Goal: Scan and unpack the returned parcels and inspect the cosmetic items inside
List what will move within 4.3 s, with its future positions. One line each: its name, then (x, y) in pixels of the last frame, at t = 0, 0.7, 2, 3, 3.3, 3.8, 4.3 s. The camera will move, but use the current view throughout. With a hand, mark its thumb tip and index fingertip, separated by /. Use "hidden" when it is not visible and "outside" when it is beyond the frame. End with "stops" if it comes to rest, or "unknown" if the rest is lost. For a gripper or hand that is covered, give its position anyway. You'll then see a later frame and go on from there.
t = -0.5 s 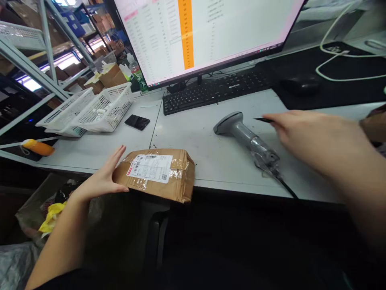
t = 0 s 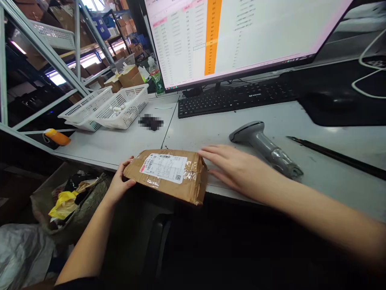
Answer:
small taped cardboard box: (166, 175) (178, 159) (168, 157) (180, 159) stops
black utility knife: (338, 158) (338, 158) (338, 158) (336, 152) (350, 151) (274, 172) (260, 156)
left hand: (136, 179)/(133, 160) (131, 167)/(140, 154) (138, 145)/(150, 149) (184, 194)/(207, 150) (191, 189)/(214, 153) (186, 190)/(213, 150) (188, 189)/(213, 144)
right hand: (215, 166)/(201, 154) (207, 144)/(204, 151) (205, 158)/(198, 116) (294, 148)/(297, 141) (315, 142)/(314, 143) (238, 175)/(225, 174) (227, 163)/(222, 166)

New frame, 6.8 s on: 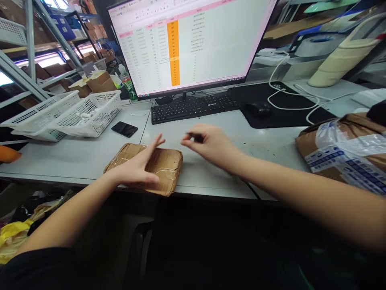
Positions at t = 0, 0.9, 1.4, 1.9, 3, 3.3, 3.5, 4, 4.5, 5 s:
small taped cardboard box: (145, 168) (150, 162) (158, 172) (167, 172) (166, 176) (166, 177) (165, 177) (163, 177) (163, 174) (159, 167)
black utility knife: (198, 138) (192, 166) (181, 155) (194, 142) (243, 186) (260, 168) (250, 181) (238, 180) (251, 166) (211, 158)
left hand: (160, 182)/(161, 133) (128, 170)/(125, 170) (155, 210)/(180, 173) (168, 215)/(204, 168) (174, 209)/(206, 173) (175, 215)/(205, 163) (173, 221)/(201, 163) (170, 208)/(195, 163) (182, 204)/(181, 149) (130, 187)/(133, 164)
right hand: (182, 141)/(184, 143) (174, 156)/(171, 148) (164, 146)/(162, 145) (182, 131)/(181, 132) (210, 196)/(205, 196) (223, 177)/(212, 177) (220, 191)/(211, 189) (210, 188)/(203, 186) (224, 169)/(215, 164) (197, 153)/(199, 158)

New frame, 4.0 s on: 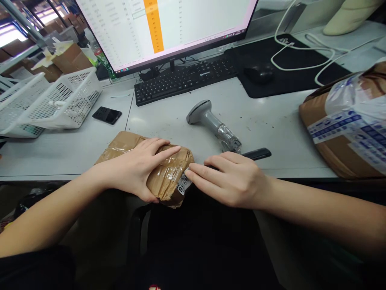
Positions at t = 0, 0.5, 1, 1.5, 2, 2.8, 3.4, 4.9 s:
small taped cardboard box: (147, 168) (146, 164) (143, 156) (135, 162) (136, 162) (134, 163) (134, 165) (149, 164)
black utility knife: (229, 163) (245, 145) (197, 140) (145, 142) (142, 145) (150, 131) (232, 79) (271, 95)
left hand: (157, 199)/(182, 148) (169, 193)/(165, 133) (110, 182)/(113, 156) (137, 198)/(133, 183) (137, 199)/(134, 183) (138, 200)/(133, 185) (131, 199)/(131, 183) (139, 134)/(146, 129)
right hand: (198, 174)/(191, 173) (215, 151)/(204, 146) (183, 136)/(187, 141) (132, 165)/(131, 163) (125, 170)/(129, 168) (134, 156)/(142, 158) (209, 84)/(218, 88) (157, 158)/(155, 137)

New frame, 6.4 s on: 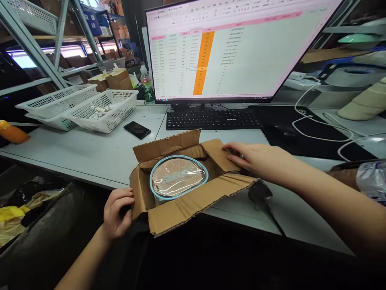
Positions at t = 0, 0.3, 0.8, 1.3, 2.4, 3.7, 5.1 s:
small taped cardboard box: (184, 184) (183, 182) (189, 192) (197, 201) (196, 199) (201, 199) (177, 193)
clear oval cosmetic pouch with blue trim: (179, 176) (179, 176) (183, 175) (186, 186) (204, 172) (198, 176) (200, 137)
left hand: (128, 208)/(133, 199) (144, 220)/(154, 202) (156, 212)/(176, 214) (165, 227)/(184, 235) (153, 216)/(165, 218) (154, 220)/(163, 221) (136, 208)/(148, 207)
right hand: (229, 151)/(224, 149) (203, 156)/(201, 155) (192, 162)/(199, 158) (192, 178)/(196, 160) (211, 152)/(201, 141) (197, 153)/(188, 145) (215, 125)/(206, 133)

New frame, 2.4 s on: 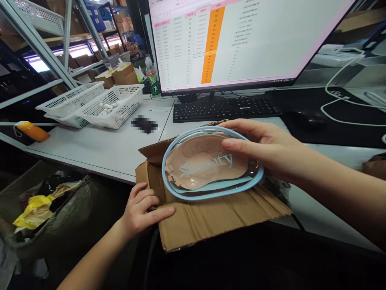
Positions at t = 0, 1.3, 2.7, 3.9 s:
small taped cardboard box: (202, 189) (205, 190) (181, 184) (175, 171)
clear oval cosmetic pouch with blue trim: (211, 163) (205, 167) (207, 127) (127, 141)
left hand: (161, 207)/(173, 208) (162, 210)/(170, 211) (144, 198)/(156, 197) (117, 154)/(110, 138)
right hand: (218, 142)/(208, 132) (203, 143)/(194, 136) (224, 114)/(213, 123) (194, 145)/(182, 128)

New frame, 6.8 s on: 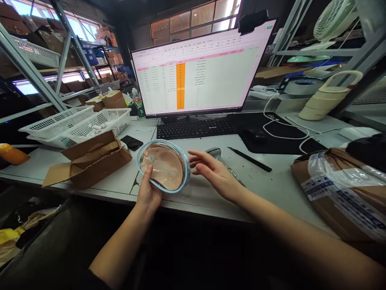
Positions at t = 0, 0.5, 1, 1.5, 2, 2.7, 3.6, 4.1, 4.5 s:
clear oval cosmetic pouch with blue trim: (163, 166) (173, 178) (175, 188) (174, 191) (174, 192) (170, 205) (170, 217) (166, 234) (166, 202)
left hand: (153, 162)/(155, 158) (161, 185)/(149, 167) (164, 196)/(153, 175) (162, 199)/(154, 180) (162, 197)/(154, 180) (155, 192)/(158, 170) (155, 200)/(163, 178) (160, 202)/(180, 187) (153, 187)/(156, 168)
right hand: (192, 163)/(183, 156) (201, 184)/(194, 171) (204, 193)/(196, 180) (201, 193)/(193, 184) (201, 189)/(192, 184) (193, 228)/(186, 232) (203, 222)/(199, 227) (184, 184)/(186, 187) (187, 197)/(178, 190)

